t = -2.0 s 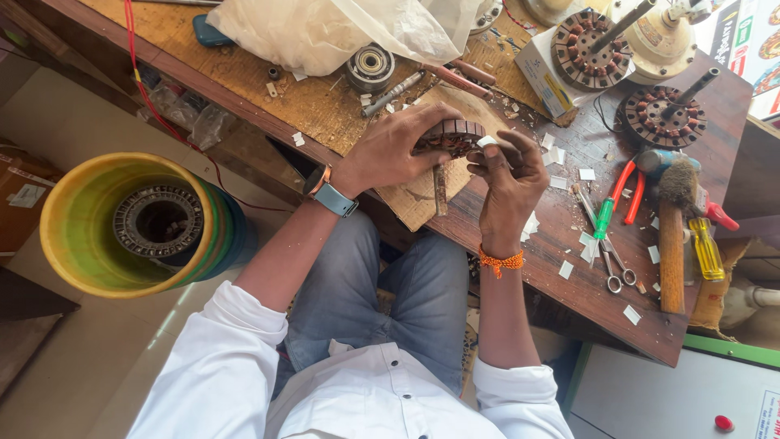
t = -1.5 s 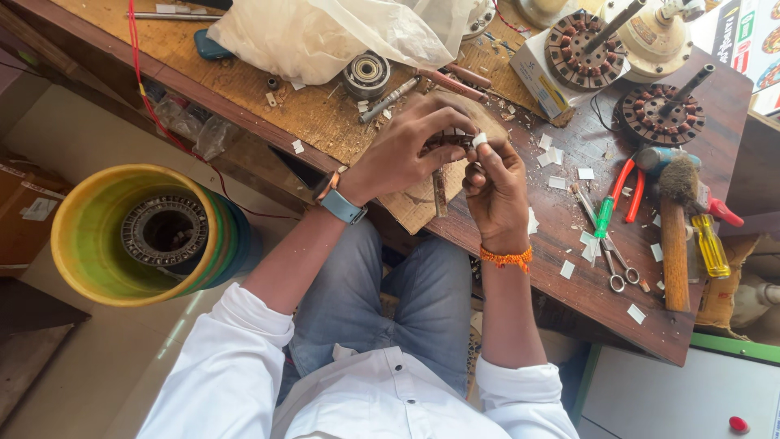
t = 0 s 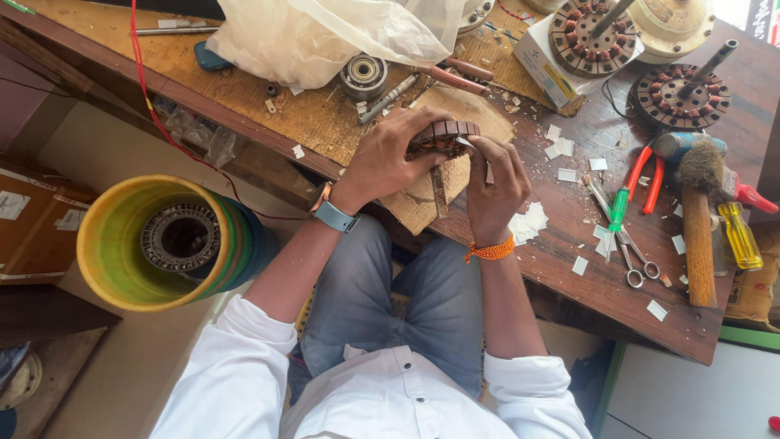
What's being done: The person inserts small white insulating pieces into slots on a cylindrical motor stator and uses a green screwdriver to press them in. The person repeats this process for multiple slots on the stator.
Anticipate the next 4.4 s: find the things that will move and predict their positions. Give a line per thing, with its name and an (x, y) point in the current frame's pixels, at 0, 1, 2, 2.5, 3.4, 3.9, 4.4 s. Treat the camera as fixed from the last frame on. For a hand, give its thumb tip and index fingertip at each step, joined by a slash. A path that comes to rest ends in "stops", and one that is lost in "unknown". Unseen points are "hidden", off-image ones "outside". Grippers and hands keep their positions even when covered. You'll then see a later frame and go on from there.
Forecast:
copper-wound motor stator with shaft: (444, 139) (449, 135) (428, 131) (414, 184) (430, 187) (427, 180) (429, 181)
left hand: (447, 157)/(450, 114) (446, 149)/(441, 131) (426, 152)/(418, 134) (412, 202)/(430, 162) (430, 201)/(423, 168) (425, 201)/(416, 167) (417, 193)/(421, 166)
right hand: (472, 144)/(473, 139) (463, 152)/(461, 147) (439, 147)/(433, 140) (420, 208)/(430, 170) (439, 200)/(441, 170) (439, 192)/(447, 156) (441, 193)/(447, 157)

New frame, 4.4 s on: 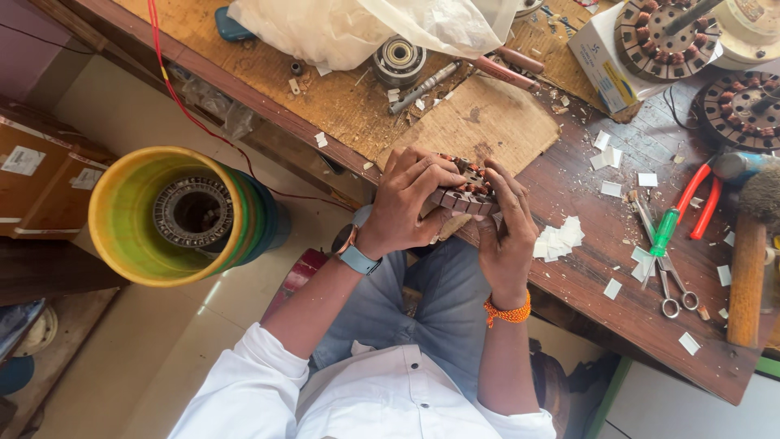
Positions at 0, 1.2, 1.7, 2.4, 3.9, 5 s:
copper-wound motor stator with shaft: (466, 193) (469, 193) (473, 163) (497, 159) (504, 198) (508, 197)
green-handled screwdriver: (663, 234) (663, 234) (663, 234) (663, 234) (562, 246) (535, 263)
left hand: (451, 205)/(460, 177) (457, 209)/(474, 190) (460, 177)/(476, 120) (491, 172)/(490, 140) (481, 209)/(518, 184) (485, 201)/(519, 188)
right hand: (477, 207)/(490, 169) (475, 205)/(487, 177) (506, 178)/(516, 147) (657, 232)/(704, 196) (545, 243)/(608, 234) (516, 249)/(543, 263)

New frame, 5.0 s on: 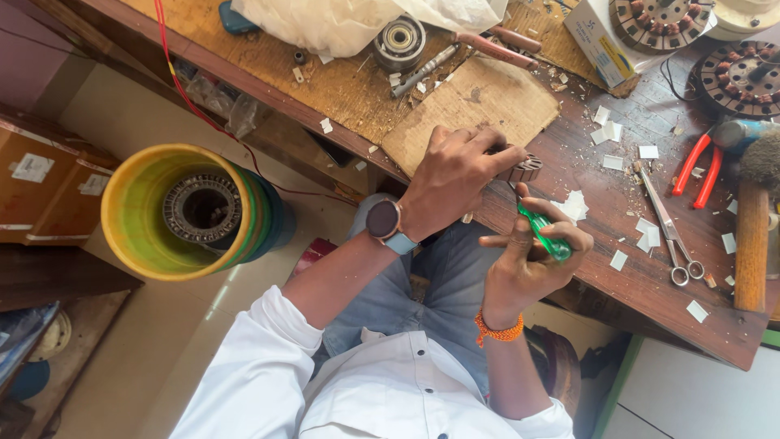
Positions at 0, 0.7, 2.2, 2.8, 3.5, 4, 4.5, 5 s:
copper-wound motor stator with shaft: (512, 168) (507, 165) (491, 137) stops
green-handled screwdriver: (541, 230) (656, 196) (679, 168) stops
small white insulating piece: hidden hidden hidden (592, 290) (498, 271) (475, 273) (482, 274) (502, 269)
left hand: (490, 172)/(523, 155) (490, 171)/(519, 149) (471, 125)/(465, 104) (504, 286)/(515, 263) (492, 270)/(489, 266) (479, 271)/(473, 272) (489, 281)/(484, 273) (511, 277)/(513, 270)
right hand: (523, 213)/(550, 224) (605, 203)/(669, 179) (549, 274)/(572, 243) (594, 293)/(599, 286) (501, 275)/(509, 272) (480, 280)/(480, 269) (490, 272)/(483, 266) (512, 272)/(516, 260)

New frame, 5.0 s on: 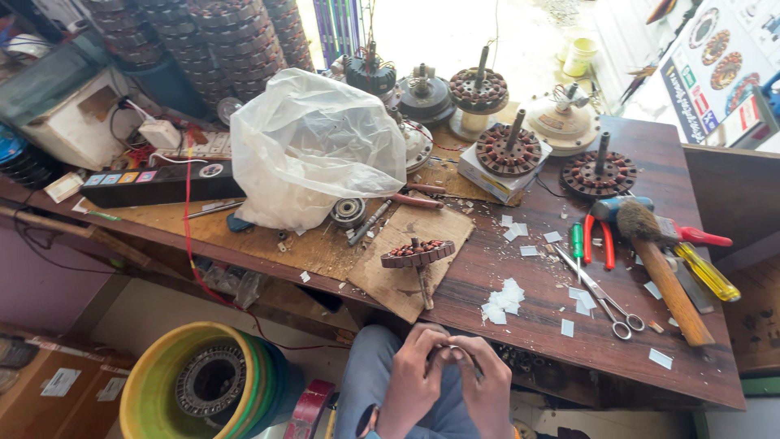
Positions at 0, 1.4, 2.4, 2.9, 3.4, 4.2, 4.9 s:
small white insulating piece: (444, 348) (434, 366) (441, 369) (479, 348) (455, 316) (422, 273) (423, 276)
left hand: (446, 349)/(446, 344) (428, 364)/(426, 359) (437, 366)/(435, 357) (424, 264)/(428, 230) (413, 264)/(409, 238) (416, 262)/(415, 242) (418, 265)/(421, 244)
right hand: (459, 351)/(457, 339) (436, 369)/(439, 361) (450, 365)/(448, 366) (485, 351)/(483, 335) (428, 274)/(428, 273) stops

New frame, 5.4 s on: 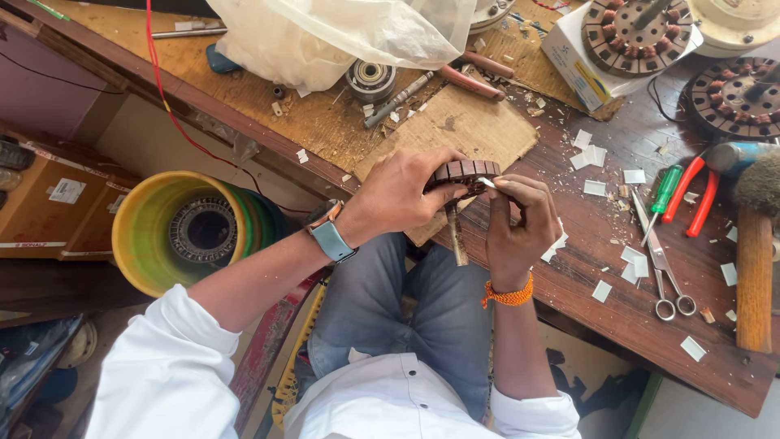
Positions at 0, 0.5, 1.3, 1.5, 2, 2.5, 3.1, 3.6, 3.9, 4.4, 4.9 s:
copper-wound motor stator with shaft: (464, 176) (459, 178) (451, 178) (445, 181) (433, 210) (439, 222) (437, 232) (438, 228) (438, 227) (437, 210) (427, 214)
small white insulating piece: (486, 183) (470, 185) hidden hidden hidden hidden hidden hidden hidden hidden hidden
left hand: (462, 191)/(463, 164) (461, 196)/(459, 167) (449, 198)/(449, 172) (443, 204)/(444, 177) (428, 233)/(449, 193) (436, 240)/(417, 203) (442, 242)/(420, 211) (439, 247)/(421, 215) (438, 243)/(421, 214) (433, 224)/(423, 191) (418, 229)/(428, 196)
right hand: (494, 182)/(502, 183) (481, 188)/(482, 182) (463, 201)/(453, 192) (459, 199)/(447, 191) (434, 223)/(463, 200) (437, 240)/(454, 195) (436, 246)/(448, 210) (436, 250)/(449, 211) (438, 245)/(448, 211) (439, 221)/(458, 177) (426, 227)/(442, 167)

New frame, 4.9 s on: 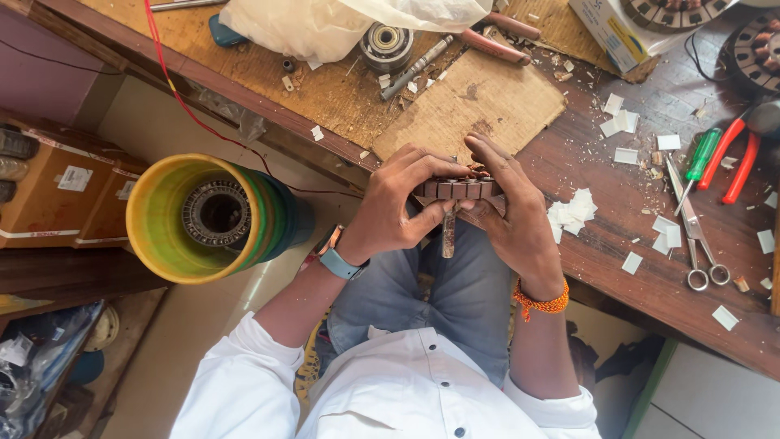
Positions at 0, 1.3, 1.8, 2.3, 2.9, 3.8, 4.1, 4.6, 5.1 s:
copper-wound motor stator with shaft: (459, 189) (457, 213) (474, 160) (492, 149) (472, 160) (479, 165) stops
green-handled screwdriver: (701, 157) (701, 157) (701, 157) (705, 151) (737, 162) (551, 215) (528, 203) (534, 212) (586, 230)
left hand: (451, 206)/(462, 170) (455, 231)/(454, 186) (464, 186)/(462, 151) (475, 182)/(489, 135) (462, 185)/(475, 134) (474, 189)/(486, 155) (478, 185)/(491, 152) (478, 185)/(493, 154) (475, 191)/(485, 155)
right hand: (457, 203)/(474, 138) (458, 218)/(474, 191) (606, 157)/(609, 142) (692, 150)/(742, 116) (726, 171)/(740, 152) (512, 207)/(571, 202) (498, 194)/(525, 192) (507, 204)/(542, 212) (554, 216)/(596, 227)

